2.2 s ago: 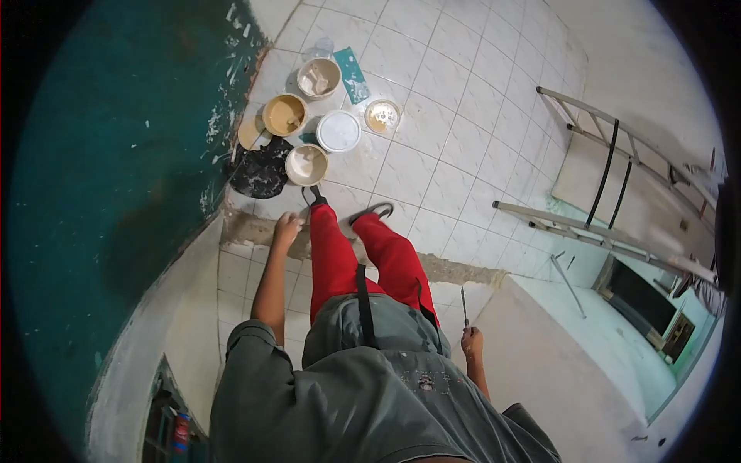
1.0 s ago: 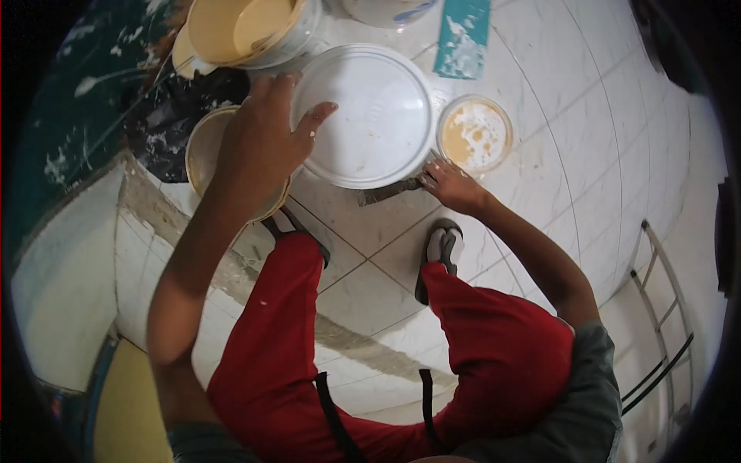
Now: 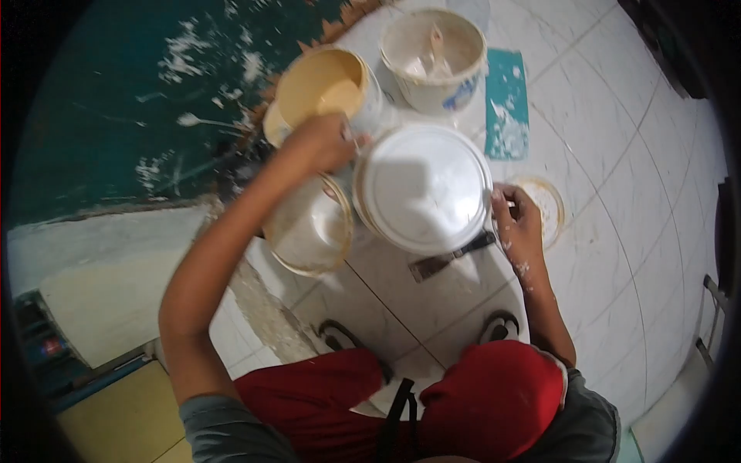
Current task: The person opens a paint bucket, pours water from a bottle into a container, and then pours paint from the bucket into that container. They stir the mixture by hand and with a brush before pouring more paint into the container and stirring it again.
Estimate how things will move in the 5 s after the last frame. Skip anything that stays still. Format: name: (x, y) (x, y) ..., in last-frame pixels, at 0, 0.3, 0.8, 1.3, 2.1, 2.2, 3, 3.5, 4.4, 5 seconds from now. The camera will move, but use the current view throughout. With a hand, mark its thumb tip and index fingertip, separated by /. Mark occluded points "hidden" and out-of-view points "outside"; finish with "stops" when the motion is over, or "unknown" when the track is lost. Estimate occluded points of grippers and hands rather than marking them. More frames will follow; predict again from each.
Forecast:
white round bucket lid: (426, 189) (428, 190) (434, 184) (511, 175) (562, 155) (562, 155) (562, 155) (562, 155) (562, 155) hidden
white paint bucket with blue logo: (408, 194) (408, 194) (408, 194) (408, 194) (413, 197) (414, 201) (438, 241) (460, 227) (450, 216) (437, 217)
left hand: (366, 137)/(338, 139) (384, 156)/(349, 156) (389, 139)/(358, 135) (420, 133)/(390, 123) (419, 109)/(400, 142) (419, 109)/(403, 140) (406, 167)/(394, 203) (389, 212)/(408, 215) (423, 250)/(390, 228) (428, 268)/(398, 227)
right hand: (495, 193)/(494, 190) (493, 223)/(494, 220) (473, 222)/(486, 226) (553, 220)/(552, 224) (468, 273)/(480, 252) (419, 293)/(425, 269) (504, 261)/(489, 260) (526, 203)/(518, 205) (504, 184)/(489, 191) (483, 171)/(474, 176)

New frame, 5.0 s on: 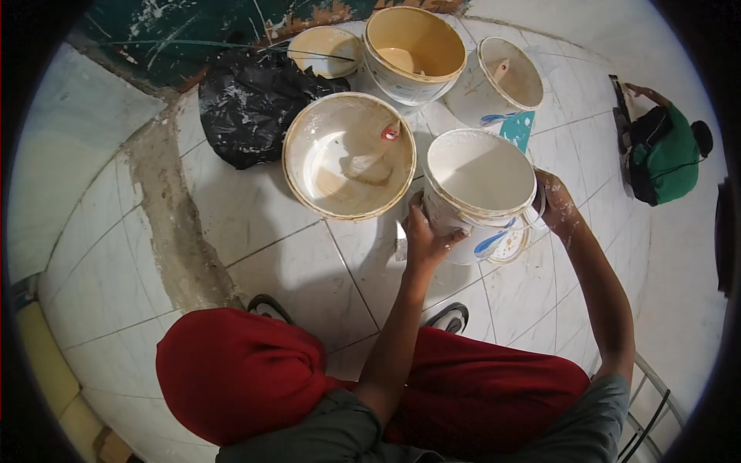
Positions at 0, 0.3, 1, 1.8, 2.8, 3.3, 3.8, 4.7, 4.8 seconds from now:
white paint bucket with blue logo: (476, 193) (483, 203) (482, 205) (478, 207) (496, 219) (485, 201) (460, 193) (446, 189) (444, 187)
left hand: (468, 235)/(426, 192) (470, 261)/(431, 200) (471, 258)/(426, 200) (440, 274)/(476, 257) (443, 260)/(477, 246) (453, 242)/(493, 229) (444, 238)/(497, 226) (449, 237)/(507, 223) (451, 234)/(509, 221)
right hand: (534, 171)/(517, 173) (542, 184)/(529, 191) (553, 184)/(546, 195) (547, 183)/(534, 190) (572, 258)/(560, 243) (596, 236)/(580, 219) (572, 185)/(555, 172) (538, 126)/(523, 149) (533, 125)/(522, 144)

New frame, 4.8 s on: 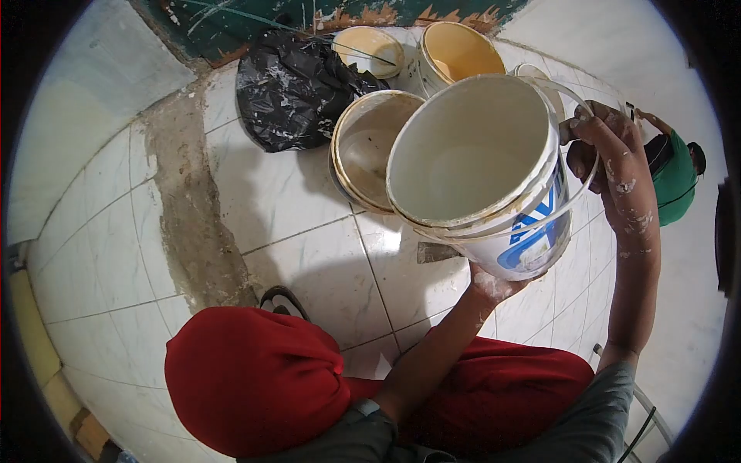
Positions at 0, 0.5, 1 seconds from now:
left hand: (477, 226)/(530, 218) (485, 221)/(533, 217) (492, 218)/(533, 214)
right hand: (582, 118)/(568, 136) (569, 105)/(555, 110) (562, 97)/(547, 105)

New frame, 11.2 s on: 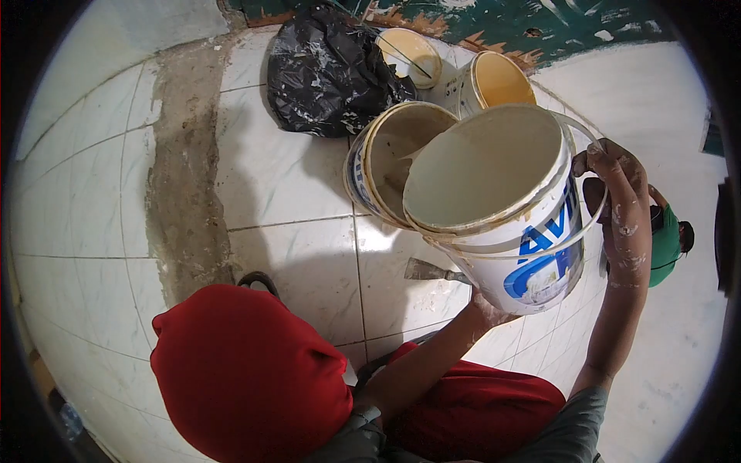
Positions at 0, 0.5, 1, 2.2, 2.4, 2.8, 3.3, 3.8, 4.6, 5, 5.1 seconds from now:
right hand: (599, 147)/(583, 162) (601, 152)/(585, 167) (626, 190)/(616, 183) (618, 204)/(597, 211) (615, 196)/(595, 206) (608, 188)/(590, 199) (605, 191)/(588, 198) (599, 179)/(581, 184) (601, 182)/(589, 184) (594, 182)/(581, 180) (591, 183)/(578, 183)

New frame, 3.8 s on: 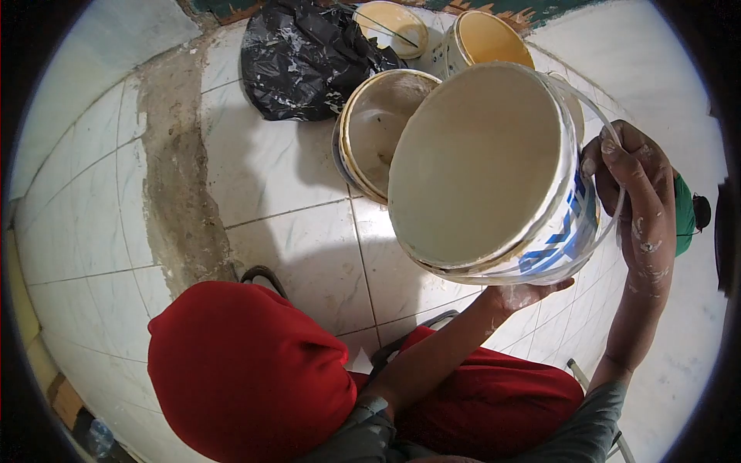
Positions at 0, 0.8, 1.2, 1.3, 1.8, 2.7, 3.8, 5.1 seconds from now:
white paint bucket with blue logo: (492, 176) (492, 175) (489, 174) (487, 174) (492, 175) (491, 174) (503, 178) (515, 201)
left hand: (521, 238)/(561, 234) (522, 234)/(564, 235) (519, 237)/(563, 235) (524, 233)/(565, 233) (516, 236)/(561, 234) (513, 235)/(563, 231) (510, 230)/(553, 232) (425, 205)/(459, 206)
right hand: (611, 138)/(590, 145) (614, 142)/(600, 146) (606, 142)/(590, 141) (601, 143)/(586, 145) (609, 137)/(591, 137) (604, 127)/(588, 134) (621, 148)/(606, 160) (587, 244)/(576, 248)

